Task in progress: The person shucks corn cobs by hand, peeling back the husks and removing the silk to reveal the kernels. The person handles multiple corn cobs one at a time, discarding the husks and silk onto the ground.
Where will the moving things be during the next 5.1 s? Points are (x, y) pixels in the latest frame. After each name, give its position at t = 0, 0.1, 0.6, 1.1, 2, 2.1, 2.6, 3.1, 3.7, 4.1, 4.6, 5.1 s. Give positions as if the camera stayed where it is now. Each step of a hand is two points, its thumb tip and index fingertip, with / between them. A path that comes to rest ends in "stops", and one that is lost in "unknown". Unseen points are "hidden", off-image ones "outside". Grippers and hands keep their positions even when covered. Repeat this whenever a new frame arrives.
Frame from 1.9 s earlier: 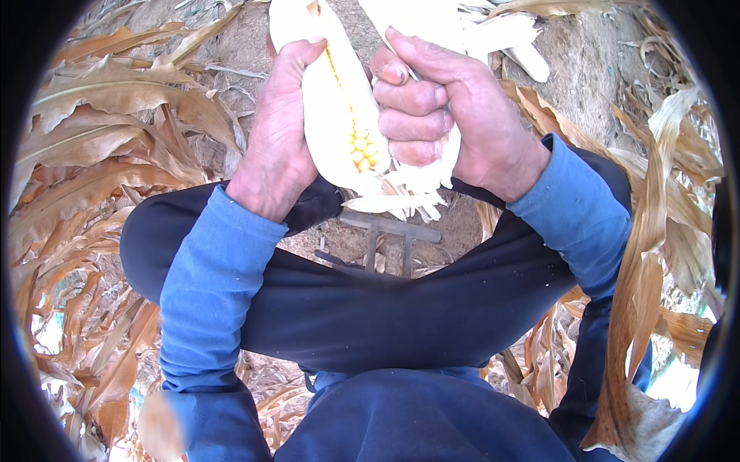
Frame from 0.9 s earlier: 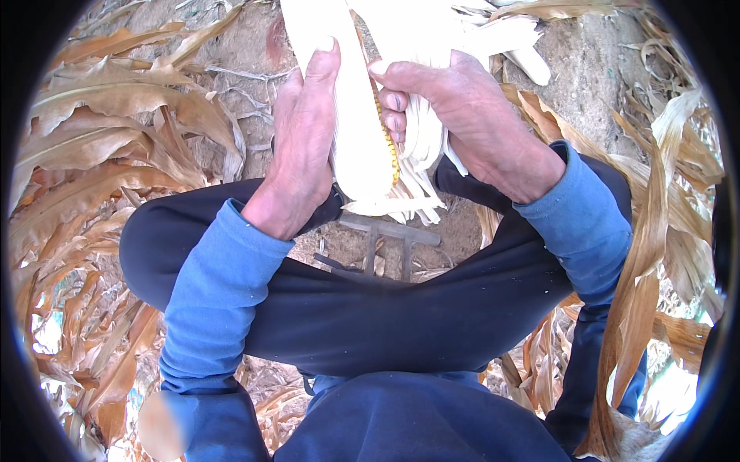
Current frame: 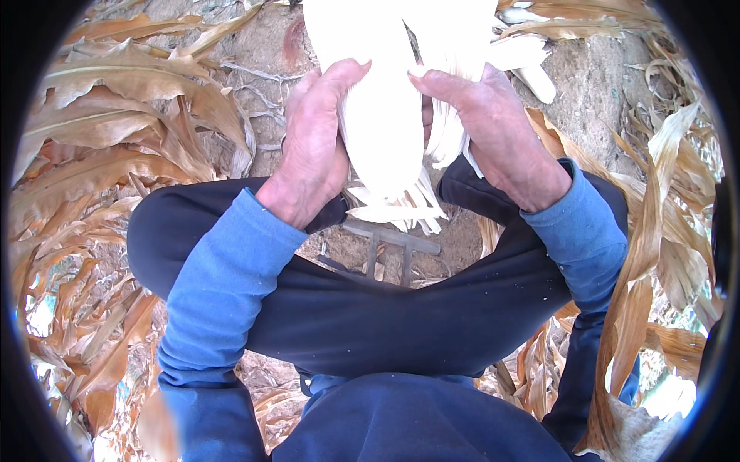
corn cob: (375, 95) (374, 94) (382, 98) (379, 100) (336, 97) (338, 99) (342, 96) (364, 108) (369, 99) (371, 101) (371, 90) (363, 104)
large bunch of white corn husks: (451, 55) (452, 55) (453, 58) (443, 62) (464, 66) (464, 69) (475, 57) (468, 59) (440, 59) (434, 70) (463, 67) (431, 77)
left hand: (356, 60)/(379, 60) (360, 62)/(373, 59) (389, 75)/(384, 57) (403, 80)/(387, 54) (319, 54)/(332, 57) (323, 58)/(335, 62) (328, 51)/(347, 58) (354, 55)/(381, 57) (388, 62)/(385, 52) (370, 55)/(383, 57) (342, 60)/(364, 55) (358, 69)/(366, 64)
right hand: (417, 77)/(401, 75) (416, 80)/(398, 70) (410, 96)/(397, 69) (411, 99)/(410, 88) (454, 37)/(417, 37) (409, 75)/(388, 61) (455, 34)/(436, 56) (436, 42)/(440, 71) (411, 78)/(406, 89) (393, 108)/(400, 122) (414, 71)/(399, 85) (380, 115)/(387, 96)

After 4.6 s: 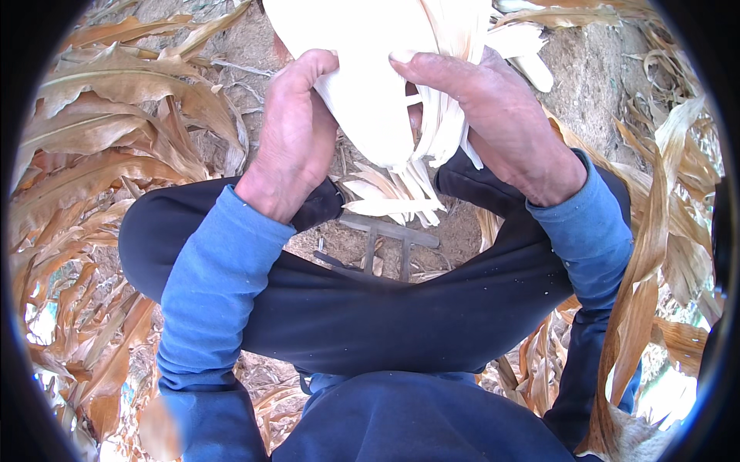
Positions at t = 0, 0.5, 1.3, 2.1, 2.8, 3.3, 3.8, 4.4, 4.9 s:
corn cob: (358, 81) (352, 96) (334, 92) (355, 105) (319, 97) (327, 114) (360, 116) (356, 104) (356, 98)
large bunch of white corn husks: (451, 49) (418, 62) (445, 65) (458, 109) (466, 95) (376, 205) (401, 192) stops
left hand: (328, 51)/(351, 46) (345, 59)/(355, 55) (351, 68)/(359, 73) (347, 52)/(380, 57) (319, 51)/(327, 48) (313, 32)/(327, 24) (354, 59)/(374, 61) (339, 48)/(369, 51) (344, 49)/(360, 49)
right hand: (402, 58)/(387, 74) (368, 106)/(376, 86) (400, 59)/(369, 92) (412, 34)/(412, 58) (441, 17)/(430, 37) (391, 183)/(405, 152) (399, 62)/(391, 66) (395, 62)/(384, 75) (390, 76)/(383, 87)

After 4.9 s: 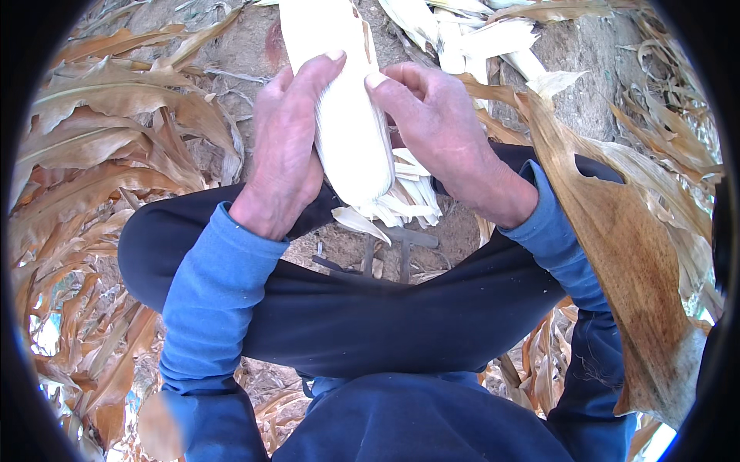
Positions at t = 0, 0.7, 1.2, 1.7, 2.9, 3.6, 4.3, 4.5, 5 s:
corn cob: (345, 104) (324, 101) (320, 99) (321, 91) (310, 87) (337, 122) (324, 118) (338, 122) (338, 104)
narrow strip of corn husk: (376, 87) (401, 74) (352, 79) (382, 79) (398, 71) (407, 177) (393, 172) hidden hidden
left hand: (329, 55)/(347, 54) (285, 49)/(319, 47) (297, 47)/(317, 44) (293, 41)/(327, 37) (280, 40)/(306, 38) (306, 40)/(356, 47) (277, 29)/(347, 39) (298, 32)/(362, 47) (303, 36)/(348, 37)
right hand: (376, 80)/(371, 91) (406, 54)/(394, 65) (367, 106)/(360, 126) (394, 95)/(383, 115) (400, 89)/(384, 102) (372, 126)/(362, 136) (414, 207)/(411, 196) (398, 161)/(398, 153) (375, 77)/(368, 86)

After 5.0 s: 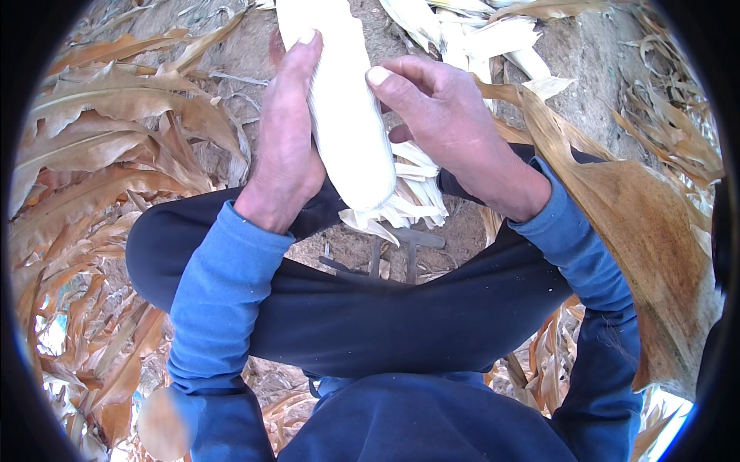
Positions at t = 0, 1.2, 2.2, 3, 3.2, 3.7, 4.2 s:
corn cob: (343, 104) (359, 93) (329, 100) (327, 97) (339, 106) (349, 126) (350, 135)
small bunch of inner corn husks: hidden hidden (416, 61) (414, 40) (395, 39) (346, 48) (324, 48)
left hand: (307, 37)/(352, 38) (359, 73)/(348, 49) (329, 62)/(329, 50) (310, 44)/(328, 51) (320, 48)/(341, 50) (323, 55)/(361, 56) (322, 53)/(364, 59)
right hand: (379, 76)/(373, 86) (383, 85)/(384, 81) (412, 75)/(408, 74) (419, 49)/(398, 84) (403, 53)/(398, 90) (374, 62)/(388, 110) (367, 66)/(389, 114)

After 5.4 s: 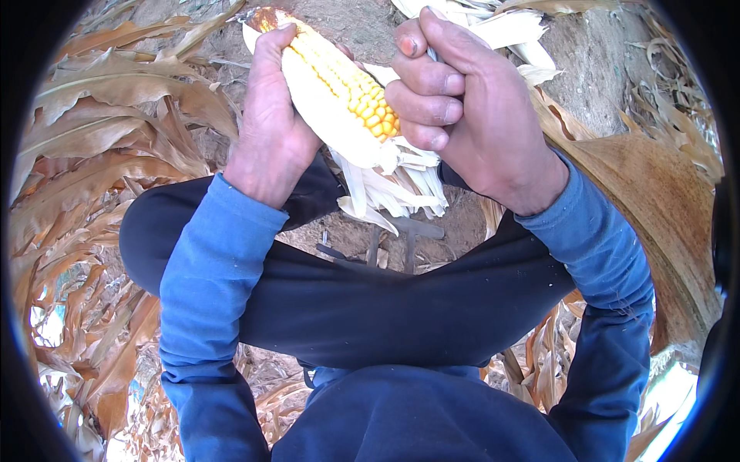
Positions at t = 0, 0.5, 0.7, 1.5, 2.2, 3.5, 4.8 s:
corn cob: (331, 88) (341, 91) (345, 82) (351, 75) (368, 82) (327, 76) (342, 93)
small bunch of inner corn husks: (430, 40) (414, 12) (386, 43) (401, 51) (421, 31) (441, 35) (379, 16)
left hand: (286, 28)/(328, 33) (309, 26)/(346, 34) (321, 22)/(342, 22) (350, 47)/(354, 32) (346, 48)/(359, 32) (303, 30)/(319, 22) (302, 19)/(365, 35)
right hand: (437, 11)/(416, 45) (409, 15)/(390, 53) (358, 87)/(378, 79) (373, 102)/(401, 77) (393, 69)/(389, 50) (425, 26)/(405, 36) (393, 29)/(394, 68)

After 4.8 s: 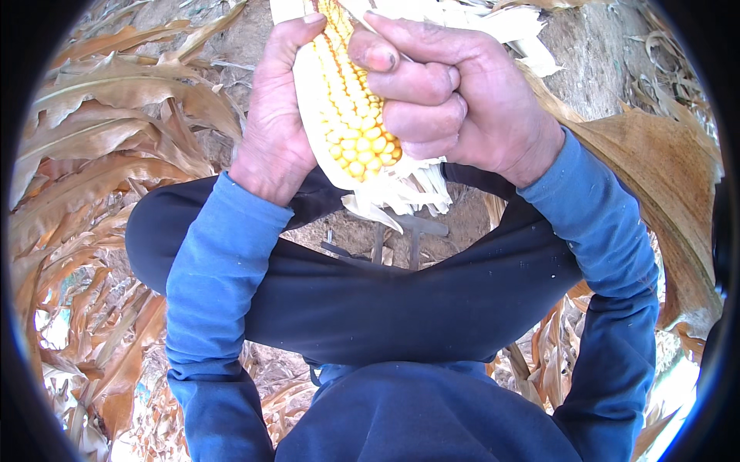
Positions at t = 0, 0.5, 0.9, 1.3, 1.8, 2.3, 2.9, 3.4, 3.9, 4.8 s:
corn cob: (342, 92) (338, 76) (349, 72) (361, 78) (359, 76) (322, 72) (314, 71) (328, 80) (352, 83) (347, 69)
small bunch of inner corn husks: (376, 17) outside (394, 47) (419, 31) (410, 36) (444, 33) (429, 27) (447, 23) (458, 10) (419, 10)
left hand: (302, 22)/(364, 36) (324, 23)/(347, 21) (321, 28)/(350, 22) (357, 53)/(369, 43) (368, 61)/(362, 35) (312, 36)/(325, 31) (304, 31)/(323, 27) (301, 34)/(352, 24) (323, 43)/(359, 40) (300, 24)/(360, 22)
right hand: (389, 29)/(391, 67) (410, 7)/(393, 27) (367, 93)/(386, 66) (385, 68)/(380, 58) (391, 66)/(390, 53) (422, 29)/(405, 28) (383, 49)/(345, 49) (423, 5)/(415, 52) outside/(424, 29) (391, 38)/(375, 67)

